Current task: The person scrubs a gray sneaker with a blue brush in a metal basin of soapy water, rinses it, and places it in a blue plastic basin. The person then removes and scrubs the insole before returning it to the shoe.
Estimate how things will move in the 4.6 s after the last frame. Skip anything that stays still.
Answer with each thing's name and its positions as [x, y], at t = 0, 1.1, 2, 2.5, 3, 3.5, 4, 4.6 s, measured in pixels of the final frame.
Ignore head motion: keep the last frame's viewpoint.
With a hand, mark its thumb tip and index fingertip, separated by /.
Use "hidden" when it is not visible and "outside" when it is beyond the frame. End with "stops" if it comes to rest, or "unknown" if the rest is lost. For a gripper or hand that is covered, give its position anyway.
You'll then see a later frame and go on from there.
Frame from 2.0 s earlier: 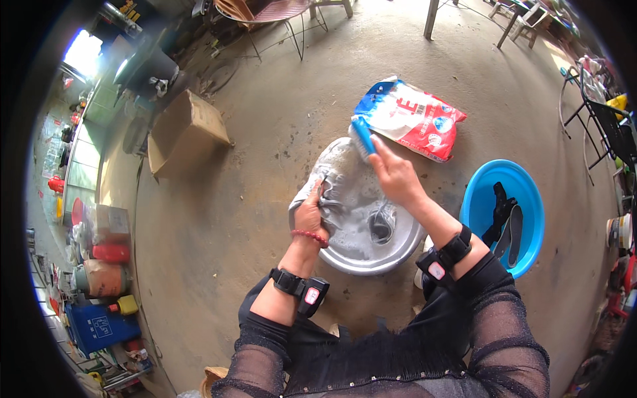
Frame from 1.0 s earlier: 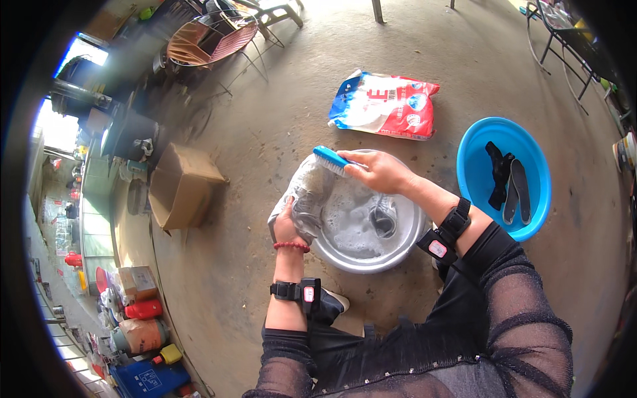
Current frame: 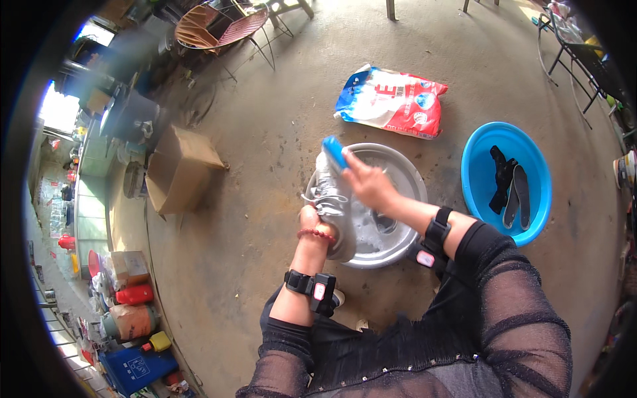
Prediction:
gray sneaker: [332, 204] [328, 200] [332, 186] [336, 184] [345, 178] [313, 183] [297, 181] [307, 175]
blue scrub brush: [336, 155] [337, 154] [346, 133] [360, 182] [344, 174] [327, 166] [318, 196] [313, 190]
left hand: [314, 196]/[321, 184] [315, 192]/[321, 186] [310, 184]/[321, 178] [304, 183]/[330, 174] [303, 179]/[339, 167] [291, 180]/[301, 172] [292, 186]/[303, 177] [296, 182]/[311, 172]
right hand: [342, 184]/[342, 161] [346, 179]/[345, 154] [349, 146]/[353, 140] [354, 152]/[335, 167] [349, 135]/[339, 153] [348, 182]/[341, 161] [335, 205]/[327, 184] [333, 200]/[321, 181]

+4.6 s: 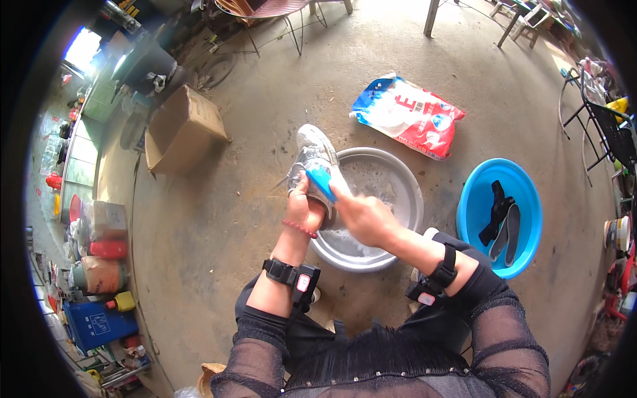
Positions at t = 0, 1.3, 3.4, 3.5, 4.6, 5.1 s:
gray sneaker: [317, 167] [320, 176] [322, 171] [324, 172] [326, 169] [301, 170]
blue scrub brush: [321, 183] [330, 163] [356, 158] [355, 157] [350, 136] [330, 167]
left hand: [304, 171]/[321, 165] [313, 173]/[321, 165] [325, 179]/[336, 172] [328, 181]/[337, 175] [332, 179]/[337, 176] [302, 169]/[320, 164]
right hand: [339, 198]/[331, 176] [345, 193]/[338, 170] [345, 178]/[343, 194] [346, 176]/[346, 192] [363, 161]/[361, 143] [341, 196]/[335, 173]

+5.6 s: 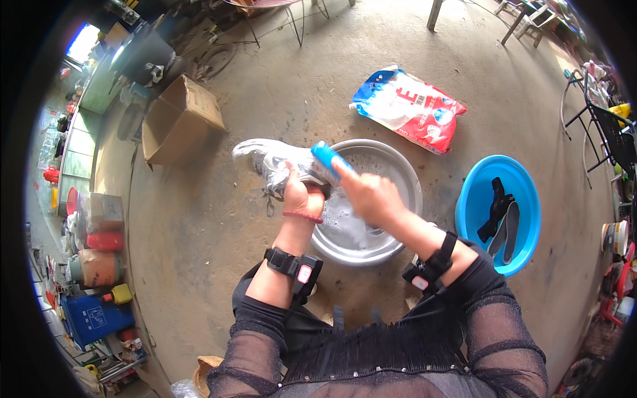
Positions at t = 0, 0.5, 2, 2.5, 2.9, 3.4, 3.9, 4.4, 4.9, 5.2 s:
gray sneaker: [282, 163] [281, 161] [315, 169] [290, 167] [290, 172] [313, 166] [309, 175] [314, 156] [316, 162] [321, 161]
blue scrub brush: [329, 160] [327, 171] [331, 149] [325, 165] [333, 141] [333, 141] [324, 157] [310, 175] [310, 153] [326, 126]
left hand: [283, 159]/[305, 150] [284, 156]/[304, 147] [313, 156]/[324, 151] [303, 158]/[310, 150] [311, 161]/[317, 155] [300, 158]/[307, 151] [301, 159]/[314, 154] [289, 154]/[304, 151] [294, 157]/[302, 151] [301, 156]/[309, 150]
right hand: [347, 190]/[336, 165] [346, 188]/[335, 164] [347, 183]/[338, 156] [340, 186]/[331, 163] [344, 174]/[338, 149] [343, 175]/[335, 151] [342, 187]/[331, 163] [333, 199]/[319, 176] [332, 182]/[321, 157] [338, 161]/[332, 134]

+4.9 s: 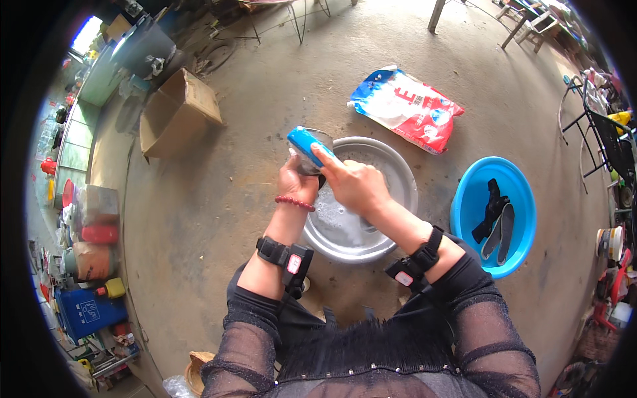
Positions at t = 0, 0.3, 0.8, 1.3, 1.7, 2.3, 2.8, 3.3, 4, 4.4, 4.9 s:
gray sneaker: [313, 157] [318, 156] [314, 166] [314, 156] [314, 158] [329, 181] [345, 181] [314, 174] [318, 172] [317, 170] [329, 187]
blue scrub brush: [308, 147] [324, 121] [316, 152] [331, 132] [340, 134] [348, 162] [361, 130] [327, 176] [317, 176] [325, 178] [324, 153]
left hand: [291, 152]/[299, 146] [298, 151]/[306, 145] [297, 154]/[308, 148] [290, 153]/[305, 144] [290, 154]/[306, 145] [304, 153]/[328, 152] [311, 148]/[337, 148] [280, 143]/[297, 143] [278, 151]/[304, 153] [285, 151]/[312, 150] [287, 150]/[309, 150]
right hand: [328, 177]/[318, 152] [334, 156]/[329, 129] [332, 173]/[324, 146] [343, 169]/[341, 139] [345, 167]/[351, 140] [351, 203]/[349, 171] [352, 158]/[355, 164] [348, 191]/[339, 165] [334, 193]/[326, 169] [341, 193]/[333, 169] [344, 178]/[337, 154]

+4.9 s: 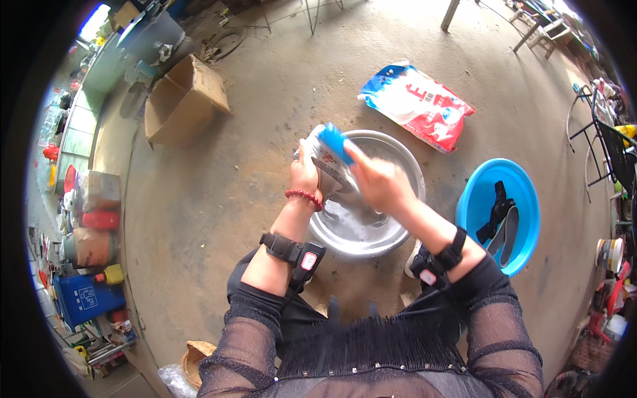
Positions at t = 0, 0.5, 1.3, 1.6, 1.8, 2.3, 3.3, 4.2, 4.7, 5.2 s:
gray sneaker: [338, 179] [347, 188] [336, 172] [330, 171] [328, 170] [327, 151] [335, 146] [326, 134] [332, 150] [346, 198]
blue scrub brush: [336, 144] [341, 127] [367, 109] [362, 113] [359, 117] [329, 171] [329, 128] [348, 118] [342, 112] [336, 159]
left hand: [297, 140]/[320, 141] [302, 140]/[323, 143] [281, 135]/[313, 127] [270, 138]/[299, 124] [266, 138]/[297, 123] [285, 136]/[308, 130] [288, 139]/[310, 131] [306, 138]/[339, 135] [290, 154]/[302, 177] [317, 171]/[359, 182]
right hand: [355, 171]/[350, 146] [356, 159]/[354, 133] [381, 137]/[378, 115] [376, 141]/[373, 116] [374, 144]/[371, 119] [348, 185]/[340, 162] [338, 158]/[337, 136] [345, 152]/[363, 131] [359, 141]/[368, 128] [356, 166]/[360, 156]

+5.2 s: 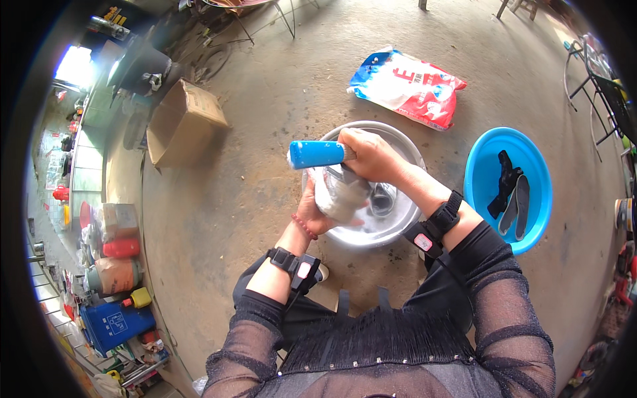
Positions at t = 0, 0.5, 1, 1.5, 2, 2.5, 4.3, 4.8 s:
gray sneaker: [338, 191] [286, 159] [319, 157] [315, 155] [300, 153] [300, 158] [309, 159] [307, 155]
blue scrub brush: [320, 154] [342, 139] [341, 141] [340, 144] [340, 146] [337, 148] [348, 156] [338, 188]
left hand: [306, 169]/[352, 174] [263, 162]/[290, 146] [311, 170]/[329, 160] [301, 159]/[314, 153] [286, 159]/[302, 151] [283, 166]/[300, 150] [294, 165]/[312, 157] [299, 169]/[305, 157]
right hand: [340, 158]/[342, 147] [364, 158]/[360, 132] [332, 160]/[329, 157] [337, 158]/[337, 160] [341, 161]/[338, 153] [350, 164]/[332, 148] [359, 167]/[335, 161] [343, 188]/[330, 180]

